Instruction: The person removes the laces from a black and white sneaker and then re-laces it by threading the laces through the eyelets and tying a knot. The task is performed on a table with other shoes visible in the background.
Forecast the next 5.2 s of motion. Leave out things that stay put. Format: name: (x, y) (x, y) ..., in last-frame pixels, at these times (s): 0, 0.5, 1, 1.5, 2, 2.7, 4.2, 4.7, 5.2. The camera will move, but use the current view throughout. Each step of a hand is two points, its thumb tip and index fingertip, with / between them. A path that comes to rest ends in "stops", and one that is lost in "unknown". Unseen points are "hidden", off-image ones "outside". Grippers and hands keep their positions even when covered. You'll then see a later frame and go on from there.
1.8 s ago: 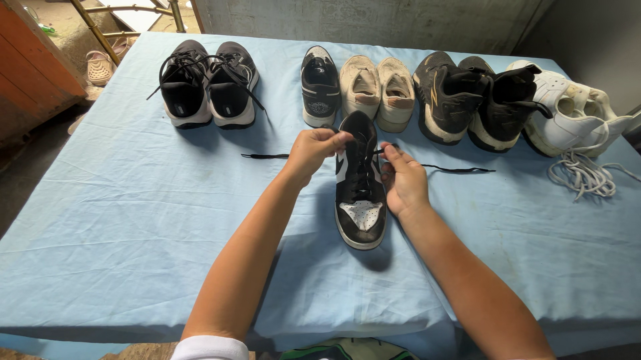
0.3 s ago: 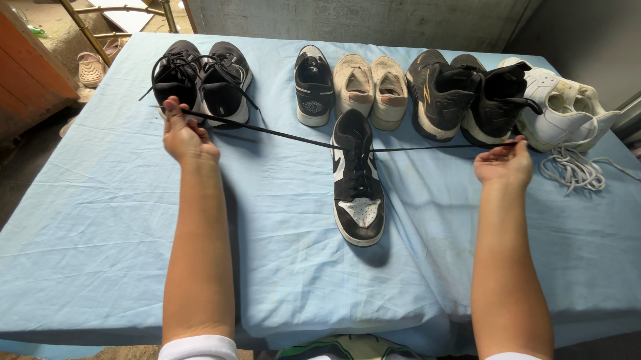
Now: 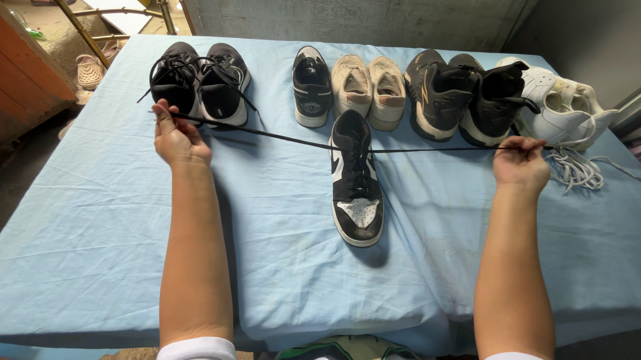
black shoelace: (358, 156) (356, 158) (355, 152) (355, 153) (353, 153) (355, 154) (337, 147) (340, 153) (354, 157)
left hand: (156, 104)/(167, 103) (272, 95)/(273, 97) (343, 130)/(351, 138) (339, 128)/(347, 136) (335, 132)/(336, 132) (347, 137)/(345, 138) (176, 115)/(187, 115) (263, 116)/(255, 106) (344, 142)/(341, 138)
right hand: (542, 145)/(543, 139) (510, 108)/(497, 117) (361, 131)/(359, 133) (355, 136)/(351, 139) (356, 139)/(352, 139) (355, 140)/(354, 137) (372, 134)/(362, 136) (365, 145)/(359, 137) (365, 146)/(359, 137)

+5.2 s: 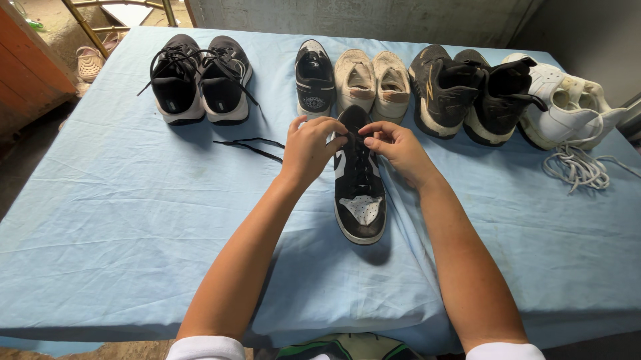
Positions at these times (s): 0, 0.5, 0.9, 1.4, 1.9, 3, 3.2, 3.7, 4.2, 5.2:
black shoelace: (356, 154) (355, 153) (350, 152) (333, 155) (335, 152) (388, 144) (390, 146) (393, 144) (389, 152) (360, 167)
left hand: (346, 139)/(343, 135) (341, 138)/(336, 138) (328, 134)/(327, 136) (324, 140)/(332, 138) (325, 142)/(332, 139) (397, 133)/(405, 127) (434, 128)/(438, 116) (435, 126)/(430, 122) (432, 137)/(438, 130) (396, 122)/(388, 117)
right hand: (366, 143)/(361, 135) (365, 144)/(364, 138) (364, 143)/(363, 137) (341, 159)/(342, 146) (347, 145)/(351, 142) (475, 100)/(446, 99) (476, 113)/(445, 102) (512, 109)/(474, 95) (442, 123)/(420, 110) (403, 118)/(387, 108)

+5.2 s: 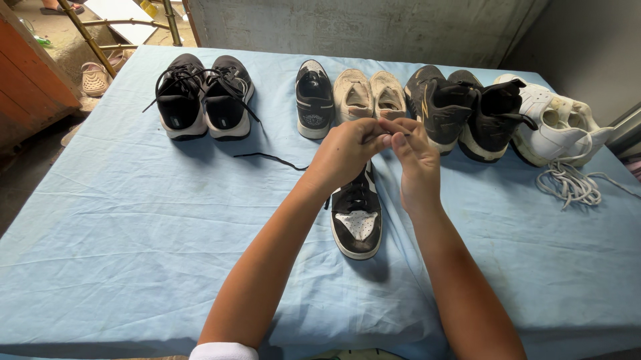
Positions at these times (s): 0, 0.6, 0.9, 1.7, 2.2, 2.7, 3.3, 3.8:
black shoelace: (358, 182) (355, 170) (355, 171) (356, 173) (360, 178) (360, 173) (361, 172) (366, 169)
left hand: (391, 139)/(384, 134) (358, 141)/(350, 146) (357, 149)/(353, 147) (357, 149)/(355, 150) (357, 154)/(355, 154) (361, 151)/(358, 151) (362, 152)/(359, 152) (360, 155)/(356, 157)
right hand: (398, 136)/(383, 125) (362, 152)/(359, 147) (365, 153)/(364, 151) (366, 152)/(363, 152) (368, 154)/(366, 149) (370, 152)/(367, 156) (381, 150)/(381, 154) (401, 144)/(400, 149)

